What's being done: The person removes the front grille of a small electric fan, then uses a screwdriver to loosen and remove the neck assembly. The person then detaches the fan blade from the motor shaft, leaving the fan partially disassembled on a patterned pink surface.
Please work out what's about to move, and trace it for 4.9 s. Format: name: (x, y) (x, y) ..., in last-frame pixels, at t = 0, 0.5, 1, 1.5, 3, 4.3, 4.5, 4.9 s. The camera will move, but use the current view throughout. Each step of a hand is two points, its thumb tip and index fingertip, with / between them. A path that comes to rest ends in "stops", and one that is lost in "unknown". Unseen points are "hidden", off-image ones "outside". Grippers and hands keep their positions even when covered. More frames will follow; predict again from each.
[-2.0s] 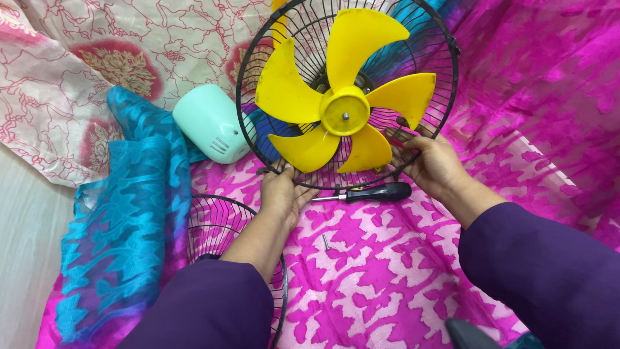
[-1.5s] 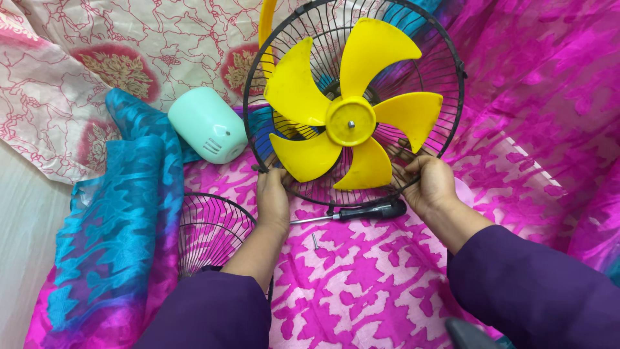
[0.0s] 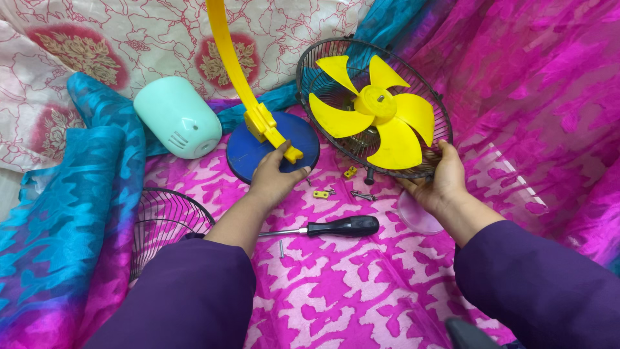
fan stand with blue base and yellow neck: (267, 134) (270, 129) (266, 134) (267, 133) (142, 152) (147, 150) stops
left hand: (308, 171)/(286, 141) (301, 167)/(284, 142) (286, 162)/(276, 152) (285, 150)/(288, 149) (139, 163)/(135, 164) (300, 115)/(301, 125) (293, 109)/(305, 117) (291, 110)/(305, 114)
right hand: (441, 141)/(418, 145) (409, 141)/(452, 106) (317, 268)/(288, 244) (325, 257)/(309, 235) (327, 256)/(311, 233) (369, 222)/(359, 228) (390, 200)/(381, 205) (401, 129)/(395, 131)

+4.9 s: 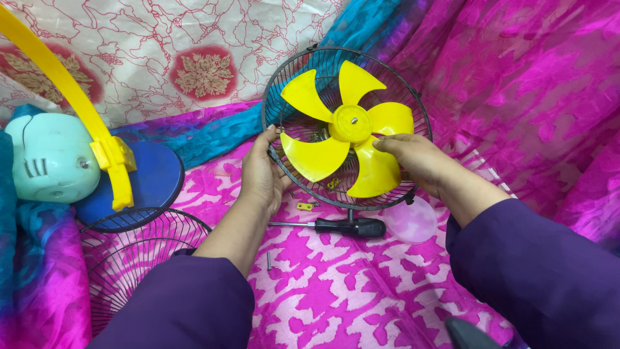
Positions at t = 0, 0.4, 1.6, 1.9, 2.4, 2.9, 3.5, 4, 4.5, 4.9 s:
black wire fan grille with motor: (346, 128) (315, 133) (310, 145) (312, 146) (317, 144) (320, 143) (317, 144) (316, 145) (320, 145) (323, 143)
yellow five-blade fan propeller: (352, 124) (317, 127) (309, 140) (312, 140) (319, 138) (318, 141) (319, 139) (319, 140) (324, 138) (328, 138)
left hand: (270, 128)/(285, 131) (232, 144)/(254, 146) (217, 149)/(240, 150) (216, 146)/(245, 154) (219, 137)/(256, 138) (225, 140)/(253, 138) (220, 139)/(252, 139) (220, 142)/(250, 144) (226, 134)/(255, 135) (229, 126)/(255, 130)
right hand: (379, 143)/(374, 145) (351, 155)/(339, 142) (347, 171)/(353, 163) (319, 193)/(323, 188) (284, 160)/(278, 142) (301, 87)/(283, 98) (327, 140)/(327, 119) (320, 138)/(350, 136) (322, 135)/(335, 142) (327, 134)/(333, 144)

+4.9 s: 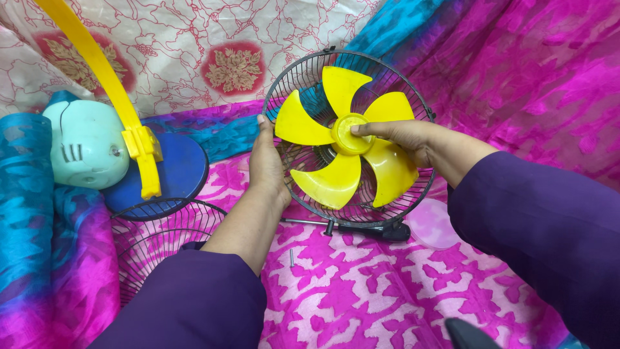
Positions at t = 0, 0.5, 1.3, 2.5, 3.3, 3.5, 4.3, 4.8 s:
left hand: (258, 115)/(282, 121) (259, 113)/(284, 117) (263, 109)/(285, 116) (271, 117)/(283, 116) (268, 120)/(267, 111) (283, 131)/(255, 96) (320, 168)/(320, 147) (366, 141)/(333, 140)
right hand: (353, 130)/(357, 141) (357, 129)/(357, 143) (357, 135)/(358, 148) (328, 145)/(353, 116) (337, 167)/(337, 119) (336, 164)/(366, 102) (350, 159)/(373, 145) (360, 143)/(368, 144)

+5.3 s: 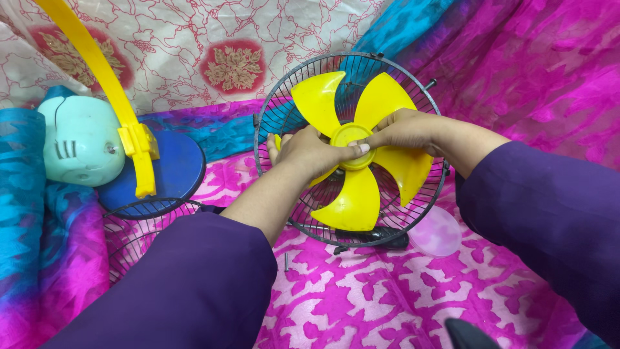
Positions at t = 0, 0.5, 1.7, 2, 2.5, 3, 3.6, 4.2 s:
black wire fan grille with motor: (352, 150) (351, 149) (350, 144) (350, 147) (349, 144) (351, 143) (361, 143) (361, 139)
yellow five-blade fan propeller: (353, 146) (351, 145) (351, 140) (351, 141) (351, 140) (350, 136) (361, 136) (363, 132)
left hand: (369, 151)/(335, 135) (352, 145)/(332, 140) (355, 137)/(296, 91) (353, 143)/(340, 127) (345, 133)/(346, 132) (343, 130)/(341, 125) (357, 130)/(357, 126) (355, 130)/(355, 127)
right hand: (360, 147)/(368, 149) (362, 141)/(361, 150) (387, 172)/(388, 147) (379, 178)/(380, 144) (383, 147)/(397, 92) (403, 154)/(412, 127) (383, 192)/(390, 186) (399, 134)/(391, 107)

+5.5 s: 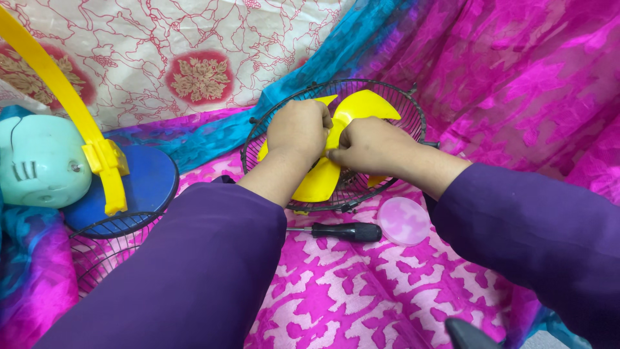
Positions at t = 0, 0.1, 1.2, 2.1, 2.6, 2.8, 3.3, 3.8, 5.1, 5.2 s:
black wire fan grille with motor: (333, 145) (334, 145) (303, 151) (223, 175) (230, 179) (237, 179) (242, 179) (237, 180) stops
yellow five-blade fan propeller: (331, 138) (333, 135) (290, 151) (196, 187) (201, 199) (208, 203) (215, 200) (203, 198) (362, 78) (353, 95)
left hand: (322, 128)/(326, 126) (324, 128)/(326, 126) (292, 137)/(291, 133) (216, 165)/(211, 153) (229, 173)/(219, 161) (232, 177)/(227, 159) (247, 205)/(234, 157) (243, 198)/(231, 141) (244, 222)/(242, 184) (242, 220)/(243, 185)
right hand: (333, 157)/(350, 158) (338, 150)/(354, 151) (314, 141)/(326, 124) (237, 161)/(247, 156) (245, 164)/(246, 168) (240, 166)/(243, 173) (242, 168)/(252, 170) (250, 163)/(251, 164) (381, 80)/(382, 77) (372, 98)/(373, 96)

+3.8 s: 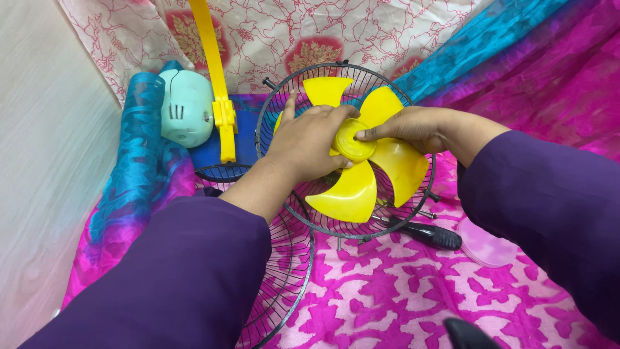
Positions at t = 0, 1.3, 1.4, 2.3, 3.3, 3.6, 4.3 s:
black wire fan grille with motor: (346, 150) (340, 152) (341, 151) (343, 152) (334, 135) (343, 140) (351, 145)
yellow five-blade fan propeller: (355, 141) (509, 77) (490, 94) (437, 138) stops
black-handled screwdriver: (415, 231) (415, 231) (415, 231) (415, 231) (465, 130) (503, 83) (440, 94)
left hand: (347, 167)/(352, 115) (339, 189)/(346, 157) (338, 187)/(346, 157) (348, 154)/(342, 144) (361, 154)/(332, 110) (368, 166)/(344, 115) (369, 174)/(359, 127)
right hand: (361, 138)/(357, 141) (519, 89)/(521, 86) (499, 107)/(500, 105) (445, 133)/(440, 136) (485, 129)/(485, 106) (521, 43)/(540, 21) (456, 74)/(494, 41)

